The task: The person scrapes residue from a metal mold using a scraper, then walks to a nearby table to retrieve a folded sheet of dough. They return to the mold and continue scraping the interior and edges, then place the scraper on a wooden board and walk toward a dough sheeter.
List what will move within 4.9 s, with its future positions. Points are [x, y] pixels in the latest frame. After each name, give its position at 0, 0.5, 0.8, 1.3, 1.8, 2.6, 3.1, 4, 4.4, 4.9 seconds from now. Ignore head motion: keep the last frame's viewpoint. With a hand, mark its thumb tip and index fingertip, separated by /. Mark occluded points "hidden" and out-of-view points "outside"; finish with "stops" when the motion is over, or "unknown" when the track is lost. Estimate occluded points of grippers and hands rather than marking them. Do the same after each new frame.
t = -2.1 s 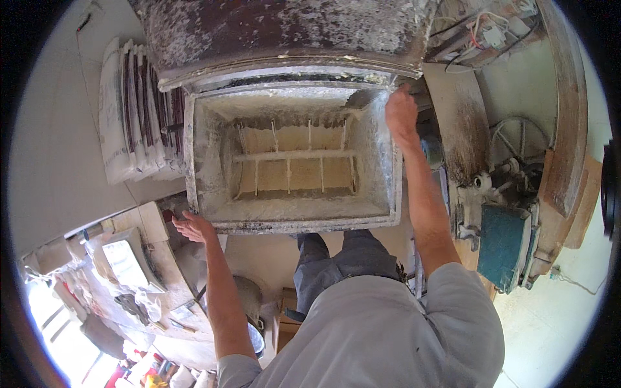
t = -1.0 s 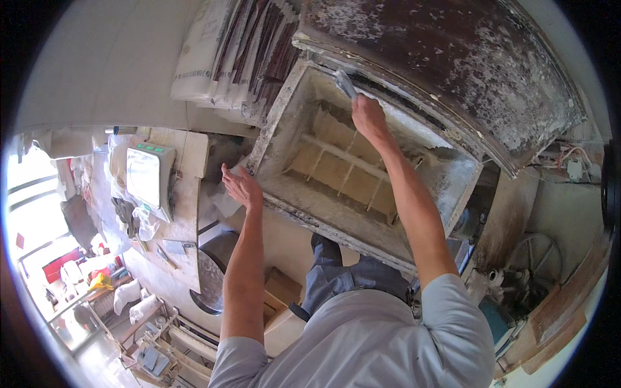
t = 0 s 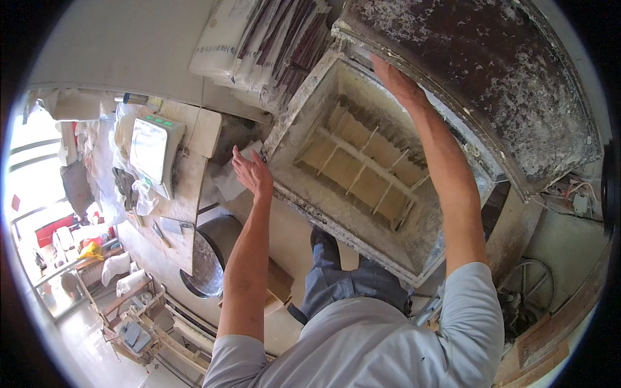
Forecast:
metal scraper: [366, 58] [374, 72] [362, 69] [442, 126] [436, 140] [345, 54] [334, 43] [334, 46] [409, 90] [495, 168]
flour-crusted brown mixer lid: [480, 78] [480, 78] [480, 78] [480, 78] [480, 78] [480, 78] [480, 78] [432, 14] [439, 20] [441, 16]
left hand: [253, 151]/[235, 147] [253, 152]/[234, 147] [256, 148]/[233, 144] [351, 51]/[348, 58] [350, 134]/[346, 136] [268, 41]/[280, 46] [495, 85]/[507, 92] unknown
right hand: [371, 59]/[377, 55] [365, 82]/[368, 80] [366, 89]/[367, 87] [437, 145]/[442, 144] [430, 151]/[440, 143] [333, 66]/[344, 64] [321, 49]/[343, 46] [319, 44]/[337, 48] [389, 74]/[408, 86] [493, 156]/[496, 163]

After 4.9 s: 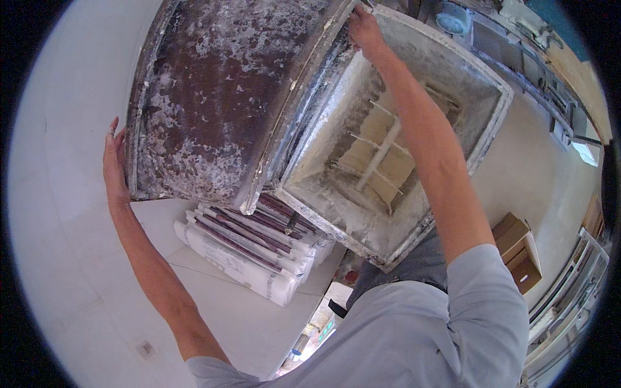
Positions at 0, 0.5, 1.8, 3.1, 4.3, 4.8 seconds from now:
metal scraper: [357, 10] [278, 171] [297, 96] [269, 190] [316, 194] [281, 158]
flour-crusted brown mixer lid: [218, 97] [218, 99] [223, 84] [225, 115] [234, 102] [205, 112]
left hand: [107, 133]/[118, 119] [110, 132]/[121, 118] [109, 136]/[119, 120] [109, 132]/[118, 115] [112, 124]/[116, 110] [188, 240]/[187, 225]
right hand: [343, 16]/[351, 8] [275, 194]/[279, 174] [294, 99]/[298, 88] [278, 193]/[273, 185] [339, 207]/[333, 194] [299, 156]/[301, 141]

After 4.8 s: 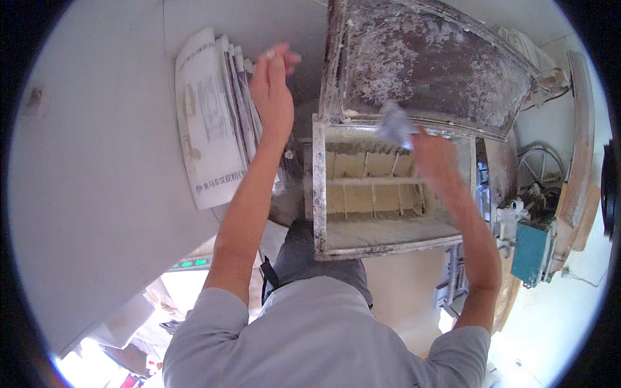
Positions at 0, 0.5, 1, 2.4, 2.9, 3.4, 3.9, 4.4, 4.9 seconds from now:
metal scraper: [398, 127] [346, 104] [366, 90] [422, 99] [359, 3] [345, 22] [329, 88] [355, 109] [410, 18]
left hand: [279, 59]/[292, 52] [320, 107]/[336, 107] [329, 100]/[344, 98] [304, 104]/[317, 97] [295, 74]/[310, 65] [300, 64]/[315, 53] [296, 86]/[310, 70] [297, 126]/[312, 110] [298, 107]/[311, 91]
right hand: [414, 143]/[420, 139] [375, 98]/[376, 91] [395, 96]/[400, 90] [447, 119]/[455, 112] outside [373, 11]/[365, 2] [357, 82]/[359, 76] [391, 118]/[382, 103] [442, 42]/[433, 21]

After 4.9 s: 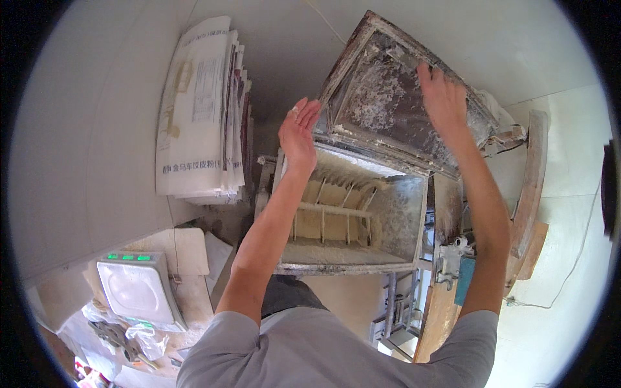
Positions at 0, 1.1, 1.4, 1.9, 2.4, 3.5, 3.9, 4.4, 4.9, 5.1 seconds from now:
metal scraper: [408, 61] [416, 68] [490, 124] [433, 195] [488, 125] [407, 75] [477, 80] [387, 130] [473, 139] [497, 152]
flour-crusted brown mixer lid: [403, 97] [403, 97] [403, 97] [403, 97] [388, 102] [399, 124] [389, 127] [395, 132] [389, 125] [385, 124]
left hand: [290, 112]/[304, 102] [298, 88]/[313, 76] [265, 85]/[279, 75] [394, 181]/[402, 176] [389, 4]/[369, 9] [382, 17]/[359, 18] [390, 25]/[369, 21] [382, 26]/[361, 27] [382, 20]/[361, 21] [367, 14]/[348, 17]
right hand: [427, 84]/[424, 67] [440, 92]/[441, 86] [490, 133]/[493, 129] [428, 223]/[431, 214] [485, 134]/[479, 139] [418, 92]/[417, 99] [482, 90]/[471, 99] [402, 140]/[389, 150] [482, 149]/[472, 153] [500, 157]/[492, 159]

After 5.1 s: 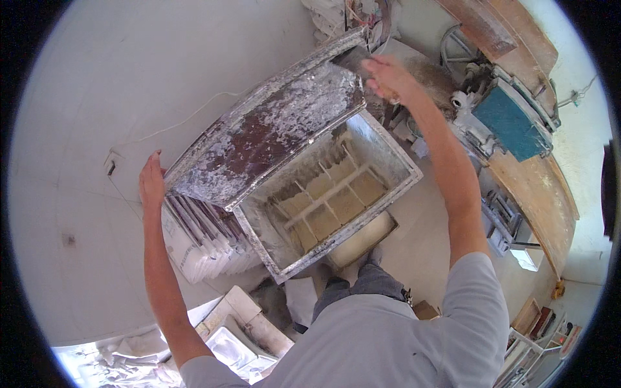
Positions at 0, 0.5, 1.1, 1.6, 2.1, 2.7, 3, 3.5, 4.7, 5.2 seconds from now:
metal scraper: [354, 61] [326, 124] [292, 102] [297, 176] [230, 202] [249, 177] [273, 158] [255, 180] [263, 163] [338, 110]
flour-crusted brown mixer lid: [270, 128] [256, 117] [256, 117] [249, 121] [234, 128] [220, 123] [229, 128] [231, 126] [237, 120] [240, 121]
left hand: [154, 156]/[157, 152] [153, 145]/[158, 140] [165, 137]/[172, 133] [164, 119]/[168, 118] [164, 116]/[167, 117] [160, 117]/[161, 116] [163, 116]/[166, 115] [163, 116]/[166, 114] [161, 116]/[165, 113] [159, 120]/[163, 116]
right hand: [358, 66]/[360, 71] [331, 142]/[329, 120] [293, 118]/[288, 100] [295, 189]/[298, 176] [229, 212]/[234, 201] [243, 179]/[254, 166] [267, 168]/[276, 157] [249, 195]/[259, 181] [254, 167]/[256, 165] [320, 111]/[325, 107]

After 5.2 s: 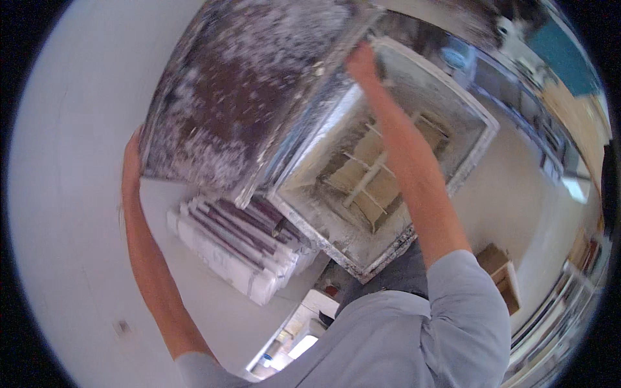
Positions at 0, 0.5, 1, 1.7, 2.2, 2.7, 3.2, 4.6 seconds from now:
metal scraper: [369, 37] [352, 118] [233, 202] [270, 116] [350, 24] [416, 61] [478, 131] [445, 160]
flour-crusted brown mixer lid: [243, 92] [254, 73] [260, 72] stops
left hand: [136, 131]/[145, 126] [130, 121]/[131, 113] [220, 212]/[227, 196] [232, 189]/[238, 178] [255, 197]/[267, 182] [344, 209]/[353, 197] [396, 221]/[403, 216] [480, 189]/[465, 189]
right hand: [346, 45]/[349, 39] [372, 131]/[368, 116] [243, 196]/[244, 184] [285, 110]/[289, 95] [369, 23]/[374, 12] [442, 69]/[438, 58] [485, 140]/[488, 139] [460, 160]/[460, 153]

